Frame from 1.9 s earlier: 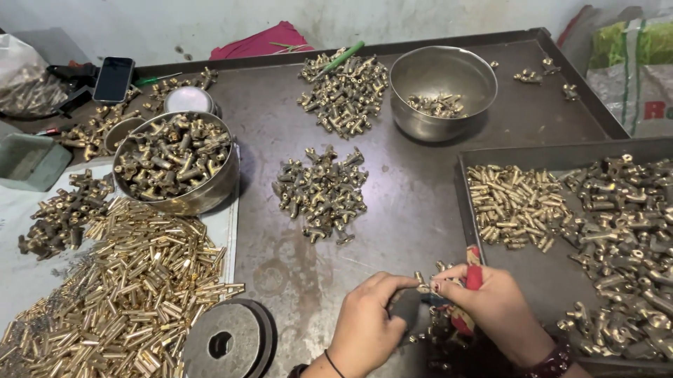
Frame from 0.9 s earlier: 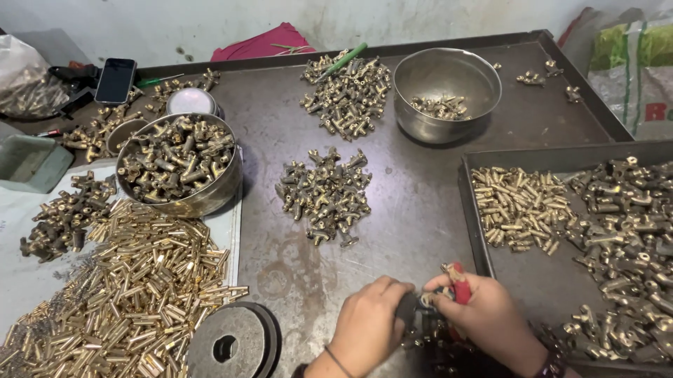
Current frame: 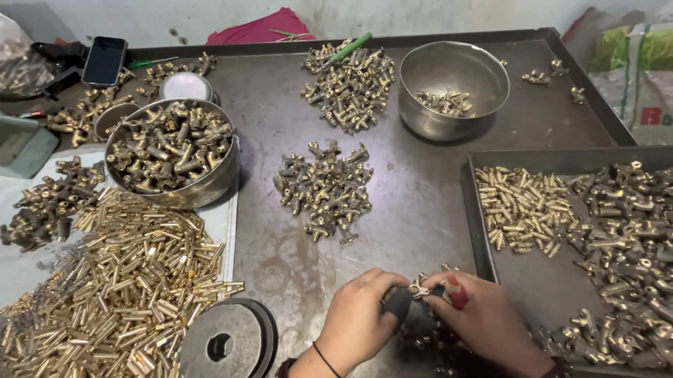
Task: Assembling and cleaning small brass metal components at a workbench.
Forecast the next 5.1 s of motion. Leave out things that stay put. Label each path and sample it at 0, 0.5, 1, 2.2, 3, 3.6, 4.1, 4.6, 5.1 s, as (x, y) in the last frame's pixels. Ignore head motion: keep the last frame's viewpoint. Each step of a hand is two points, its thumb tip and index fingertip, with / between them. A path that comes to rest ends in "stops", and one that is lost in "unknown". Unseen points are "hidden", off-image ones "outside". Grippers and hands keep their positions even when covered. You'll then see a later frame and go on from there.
red-handled tool: (459, 296) (477, 309) (559, 241) (494, 336) (464, 298) (489, 302) (526, 292) (510, 257) (498, 232)
dark gray gripping pad: (397, 305) (385, 277) (395, 222) (422, 307) (378, 294) (419, 312) (404, 303) (350, 209) (475, 342)
brass tee fitting: (417, 289) (395, 258) hidden hidden hidden hidden hidden hidden hidden
brass tee fitting: hidden hidden hidden hidden hidden hidden (424, 283) (387, 294) (387, 294)
left hand: (388, 312)/(404, 288) (372, 281)/(394, 250) (383, 229)/(400, 204) (427, 301)/(441, 292) (378, 290)/(388, 271) (413, 337)/(442, 293) (392, 314)/(415, 282) (349, 213)/(347, 196) (458, 347)/(488, 318)
right hand: (428, 299)/(429, 282) (438, 323)/(434, 309) (530, 241)/(530, 236) (458, 319)/(457, 302) (432, 311)/(427, 304) (453, 307)/(449, 306) (484, 296)/(477, 275) unknown

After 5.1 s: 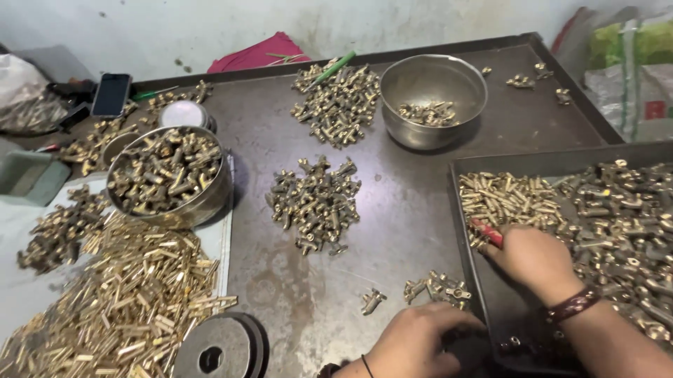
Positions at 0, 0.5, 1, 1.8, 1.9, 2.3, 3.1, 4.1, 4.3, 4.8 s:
red-handled tool: (491, 234) (478, 237) (512, 297) (415, 364) (407, 369) (476, 331) (483, 330) (510, 301) (521, 342) (501, 296)
dark gray gripping pad: (463, 344) (447, 319) (442, 315) (347, 264) (346, 271) (381, 316) (329, 221) (441, 310) (427, 312) (404, 329)
small brass nozzle: hidden hidden (455, 297) (368, 248) (368, 252) (407, 303) hidden hidden hidden hidden
left hand: (447, 351)/(474, 320) (439, 327)/(457, 304) (434, 327)/(454, 290) (358, 265)/(364, 252) (351, 263)/(359, 246) (390, 309)/(397, 298) (323, 232)/(332, 209) (446, 308)/(453, 288) (438, 304)/(447, 294) (417, 319)/(421, 304)
right hand: (486, 249)/(505, 247) (495, 243)/(500, 243) (481, 298)/(478, 293) (429, 346)/(417, 326) (418, 366)/(405, 350) (445, 321)/(441, 302) (450, 332)/(449, 320) (476, 301)/(467, 292) (485, 299)/(490, 283) (469, 300)/(464, 300)

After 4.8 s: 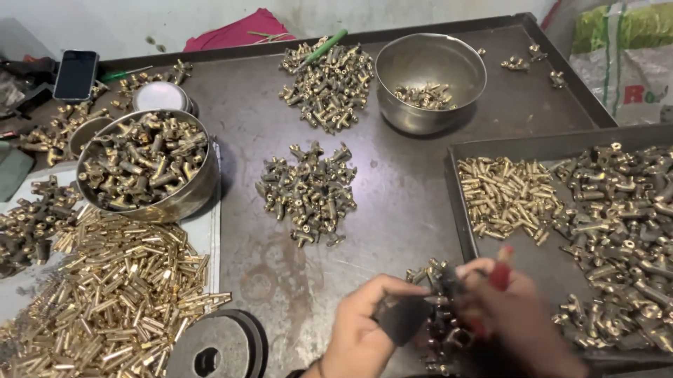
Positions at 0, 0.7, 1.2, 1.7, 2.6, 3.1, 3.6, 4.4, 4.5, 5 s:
red-handled tool: (496, 280) (480, 301) (471, 315) (487, 264) (403, 279) (405, 295) (451, 270) (518, 233) (495, 263) (479, 329)
dark gray gripping pad: (403, 317) (412, 322) (402, 309) (375, 296) (343, 280) (363, 291) (312, 203) (412, 286) (417, 290) (411, 300)
brass tee fitting: (370, 288) (370, 288) hidden hidden (381, 273) (384, 292) hidden hidden hidden hidden
small brass nozzle: hidden hidden hidden (403, 278) (360, 269) hidden hidden hidden hidden hidden
small brass nozzle: hidden hidden hidden hidden hidden hidden hidden (480, 231) (443, 262) (412, 256)
left hand: (417, 307)/(420, 292) (421, 306)/(422, 302) (407, 315)/(419, 300) (383, 296)/(395, 271) (341, 286)/(351, 264) (365, 287)/(370, 270) (304, 203)/(310, 183) (401, 298)/(420, 258) (412, 299)/(427, 256) (417, 293)/(425, 300)
right hand: (465, 285)/(460, 286) (446, 302)/(442, 295) (432, 309)/(432, 296) (447, 260)/(440, 260) (387, 285)/(390, 265) (387, 303)/(397, 286) (435, 347)/(427, 362) (490, 234)/(485, 227) (462, 265)/(454, 259) (440, 303)/(438, 282)

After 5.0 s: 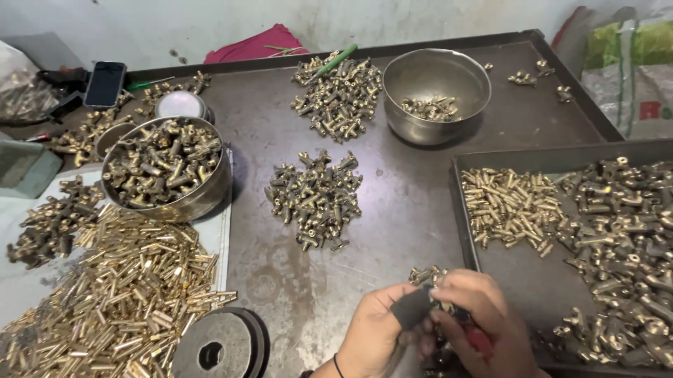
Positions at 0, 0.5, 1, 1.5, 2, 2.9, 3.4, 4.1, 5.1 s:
red-handled tool: (478, 339) (450, 277) (458, 273) (476, 284) (529, 233) (492, 336) (434, 271) (465, 274) (461, 290)
dark gray gripping pad: (412, 308) (360, 271) (397, 304) (402, 304) (344, 241) (417, 318) (365, 279) (394, 307) (350, 198)
small brass nozzle: (414, 264) (380, 257) hidden hidden hidden hidden hidden hidden hidden
small brass nozzle: hidden hidden hidden hidden hidden hidden (386, 257) (407, 284) hidden
left hand: (419, 301)/(427, 308) (368, 270)/(373, 259) (392, 311)/(404, 283) (383, 310)/(406, 270) (340, 249)/(334, 226) (423, 312)/(430, 314) (367, 275)/(375, 253) (387, 315)/(399, 284) (343, 198)/(350, 180)
right hand: (440, 311)/(439, 291) (440, 276)/(430, 265) (428, 278)/(426, 282) (451, 275)/(443, 273) (534, 245)/(543, 238) (447, 319)/(449, 306) (440, 280)/(445, 270) (436, 276)/(435, 288) (431, 291)/(428, 295)

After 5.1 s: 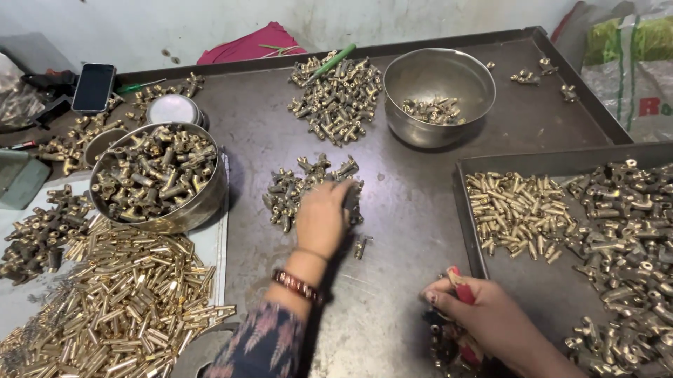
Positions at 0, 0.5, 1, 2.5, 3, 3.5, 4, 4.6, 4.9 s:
red-handled tool: (464, 296) (501, 233) hidden (544, 310) (470, 317) (483, 306) (513, 308) (524, 221) (529, 238)
dark gray gripping pad: (349, 202) (440, 287) (428, 316) (423, 325) (413, 331) (420, 331) (301, 204) (441, 329) (429, 308)
left hand: (342, 202)/(349, 184) (429, 293)/(447, 271) (426, 323)/(438, 306) (417, 331)/(426, 307) (403, 339)/(423, 282) (405, 342)/(421, 278) (292, 211)/(302, 181) (421, 333)/(457, 301) (424, 317)/(440, 278)
right hand: (433, 298)/(430, 301) (503, 239)/(511, 236) (445, 331)/(445, 299) (502, 298)/(499, 288) (444, 315)/(445, 298) (451, 302)/(445, 279) (491, 307)/(494, 291) (515, 233)/(535, 226) (495, 241)/(506, 222)

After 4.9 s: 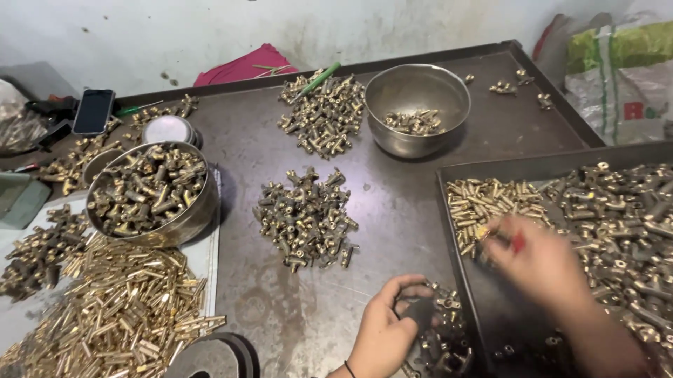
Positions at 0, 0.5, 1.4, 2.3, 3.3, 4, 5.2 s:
red-handled tool: (516, 243) (483, 345) (450, 362) (528, 305) (516, 307) (549, 215) (470, 354)
dark gray gripping pad: (420, 314) (412, 335) (395, 330) (438, 279) (328, 257) (296, 229) (407, 326)
left hand: (416, 323)/(430, 285) (422, 330)/(441, 320) (398, 323)/(407, 333) (436, 303)/(457, 269) (329, 258)/(327, 238) (291, 237)/(290, 212) (416, 316)/(425, 321)
right hand: (484, 247)/(494, 228) (453, 334)/(454, 311) (422, 339)/(417, 321) (489, 301)/(484, 292) (491, 308)/(495, 287) (525, 222)/(529, 206) (438, 325)/(438, 305)

